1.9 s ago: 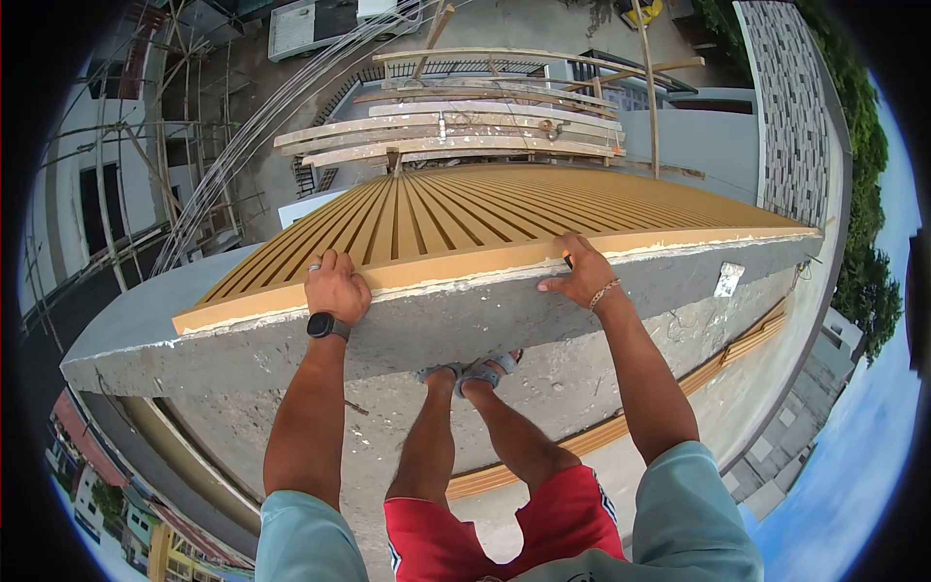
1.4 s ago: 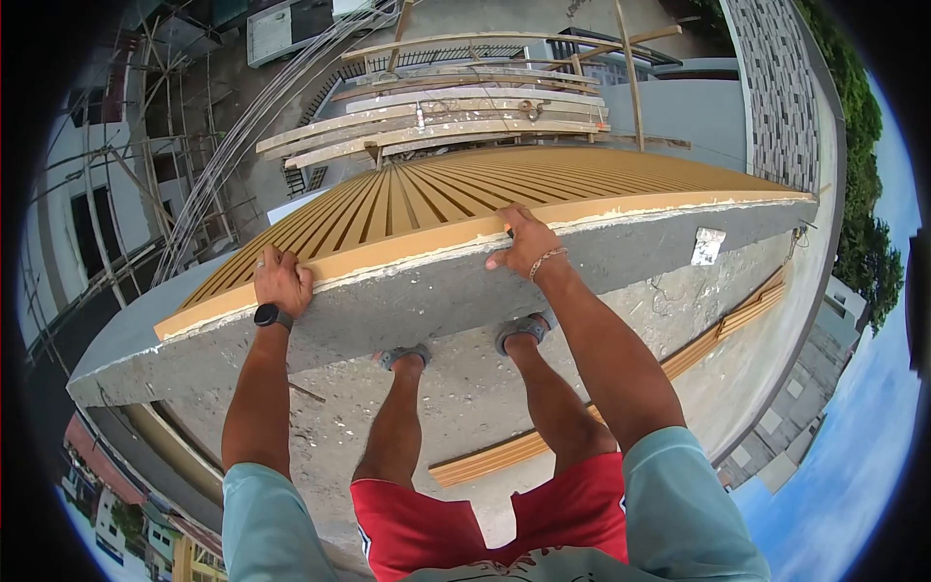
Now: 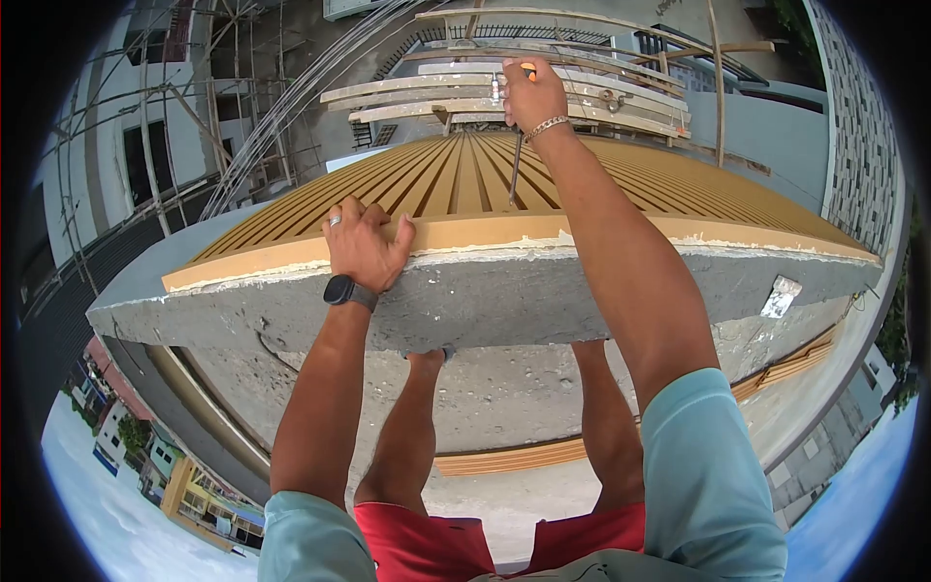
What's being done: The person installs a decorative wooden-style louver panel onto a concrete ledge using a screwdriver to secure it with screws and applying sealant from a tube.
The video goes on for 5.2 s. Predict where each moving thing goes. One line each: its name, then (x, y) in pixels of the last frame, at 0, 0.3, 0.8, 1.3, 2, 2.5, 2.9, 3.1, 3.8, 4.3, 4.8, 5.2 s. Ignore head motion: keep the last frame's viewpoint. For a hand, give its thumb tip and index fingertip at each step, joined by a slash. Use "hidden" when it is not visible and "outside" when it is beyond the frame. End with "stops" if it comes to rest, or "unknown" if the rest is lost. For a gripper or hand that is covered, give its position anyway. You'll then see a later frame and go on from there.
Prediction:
black and orange screwdriver: (519, 138) (514, 138) (509, 138) (508, 139) (502, 137) (492, 146) (504, 139) (508, 133) (482, 134) (481, 123) stops
right hand: (502, 65)/(507, 67) (500, 68)/(499, 77) (488, 68)/(491, 80) (480, 79)/(492, 80) (468, 57)/(487, 80) (435, 51)/(463, 81) (482, 54)/(485, 76) (493, 37)/(487, 72) (452, 43)/(452, 62) (462, 45)/(475, 51) (443, 55)/(463, 56) (440, 64)/(447, 66)

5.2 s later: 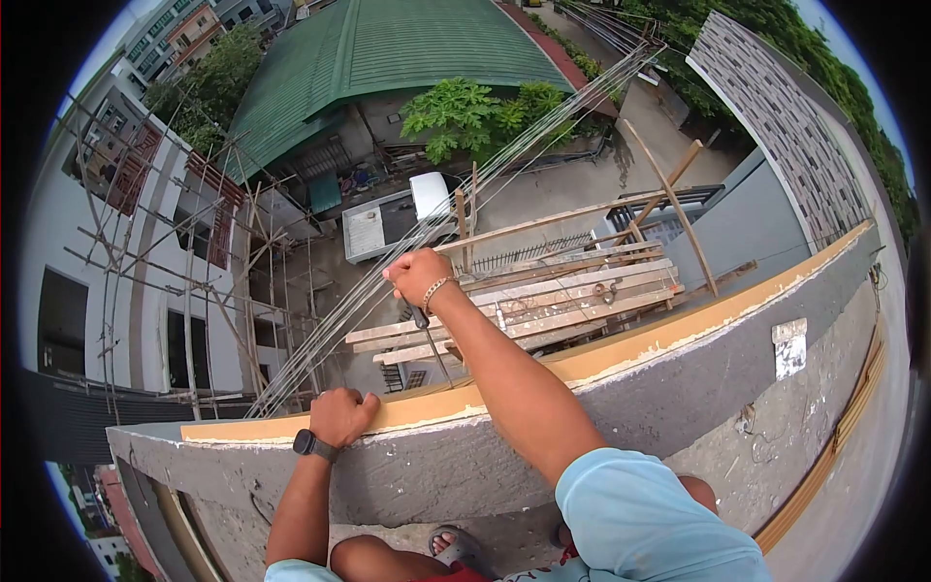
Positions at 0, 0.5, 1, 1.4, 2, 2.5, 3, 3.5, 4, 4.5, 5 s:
left hand: (372, 393)/(358, 406) (419, 384)/(398, 398) (441, 385)/(441, 390) (449, 384)/(451, 385) (440, 388)/(450, 386) (441, 393)/(447, 390) (451, 390)/(450, 394) stops
right hand: (385, 276)/(393, 278) (391, 281)/(401, 271) (395, 275)/(405, 272) (402, 267)/(404, 267) (403, 277)/(407, 268) (391, 282)/(402, 273) (390, 277)/(397, 275) (395, 277)/(398, 269) (392, 269)/(391, 269) (382, 263)/(386, 266) (393, 270)/(396, 272)

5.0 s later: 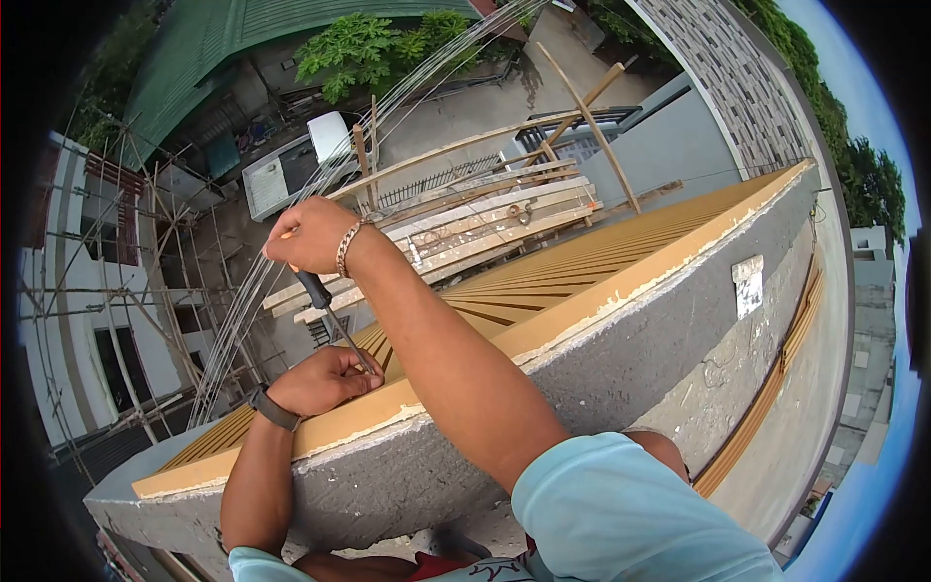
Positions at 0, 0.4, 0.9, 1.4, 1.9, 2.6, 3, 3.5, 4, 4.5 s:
right hand: (275, 251)/(281, 250) (269, 263)/(274, 248) (275, 256)/(282, 246) (277, 252)/(279, 249) (270, 251)/(273, 246) (283, 245)/(280, 242) (286, 245)/(283, 234) (279, 244)/(280, 239) (269, 244)/(275, 236) (272, 236)/(278, 226)

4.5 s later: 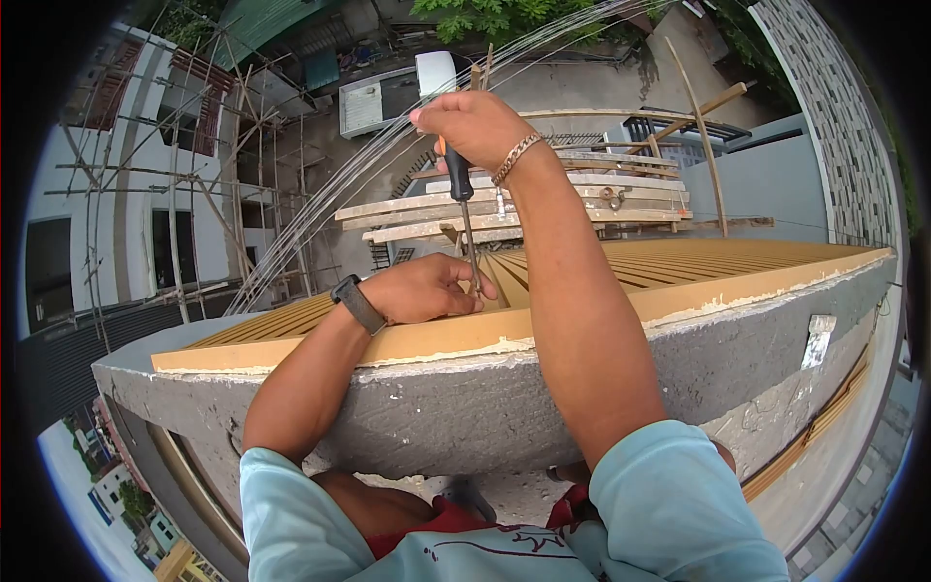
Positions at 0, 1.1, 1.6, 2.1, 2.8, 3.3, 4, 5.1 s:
black and orange screwdriver: (463, 198) (458, 195) (467, 176) (518, 194) (734, 364) (729, 360) (734, 333) (723, 181)
small metal screw: (479, 303) (479, 300) (478, 301) (479, 298) (476, 296) (517, 281) (574, 260) hidden
left hand: (475, 307)/(479, 303) (476, 302)/(468, 308) (475, 299)/(465, 307) (484, 292)/(473, 298) (480, 284)/(468, 290) (453, 243)/(448, 261) (566, 253)/(560, 265) (658, 268)/(634, 293)
right hand: (414, 126)/(418, 120) (429, 126)/(426, 125) (450, 96)/(453, 93) (446, 117)/(445, 119) (614, 288)/(639, 295) (619, 282)/(636, 289) (633, 285)/(643, 289) (721, 128)/(713, 116)

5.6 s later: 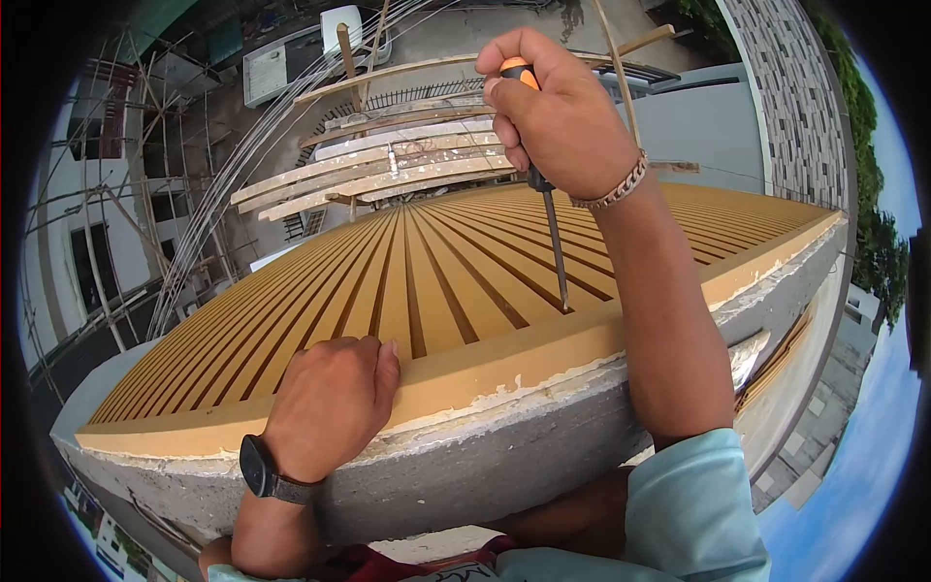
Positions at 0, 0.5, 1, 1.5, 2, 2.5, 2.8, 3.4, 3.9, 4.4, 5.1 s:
black and orange screwdriver: (544, 186) (733, 335) (820, 449) (845, 506) (839, 431) (755, 196) (746, 187) (764, 211) (755, 204) (757, 186) (741, 176)
left hand: (393, 350)/(368, 376) (492, 314)/(459, 341) (512, 304)/(475, 309) (481, 262)/(470, 241) (455, 273)/(446, 257) (433, 312)/(428, 305) (464, 315)/(440, 323) (646, 267)/(618, 283) (663, 269)/(641, 283) (663, 271)/(647, 288) (665, 274)/(651, 286)
right hand: (495, 94)/(485, 79) (481, 130)/(482, 108) (494, 81)/(489, 64) unknown

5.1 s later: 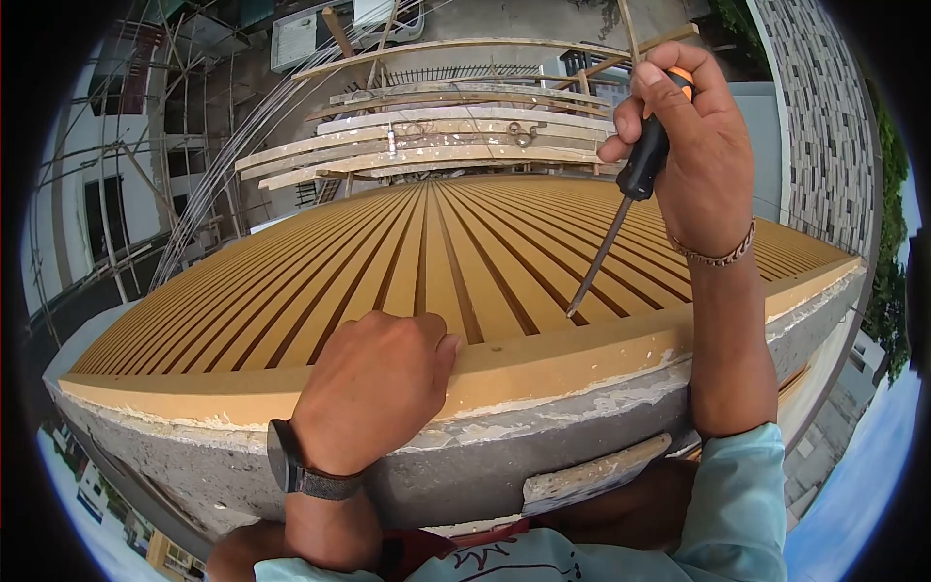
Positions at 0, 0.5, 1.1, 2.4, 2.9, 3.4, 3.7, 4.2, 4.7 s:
black and orange screwdriver: (633, 189) (619, 208) (620, 212) (620, 224) (619, 215) (618, 218) (759, 260) (787, 354) (770, 376)
left hand: (439, 345)/(421, 356) (439, 373)/(476, 345) (444, 364)/(493, 345) (476, 344)/(444, 362) (479, 345)/(443, 366) (484, 343)/(444, 362) (491, 336)/(447, 355) (492, 334)/(449, 348) (450, 304)/(417, 320)
right hand: (644, 72)/(636, 68) (636, 100)/(619, 113) (611, 96)/(617, 82) (613, 97)/(609, 90) (617, 99)/(609, 90) (609, 94)/(599, 86) (715, 106)/(700, 80) (787, 351)/(795, 341) (752, 375)/(778, 351)

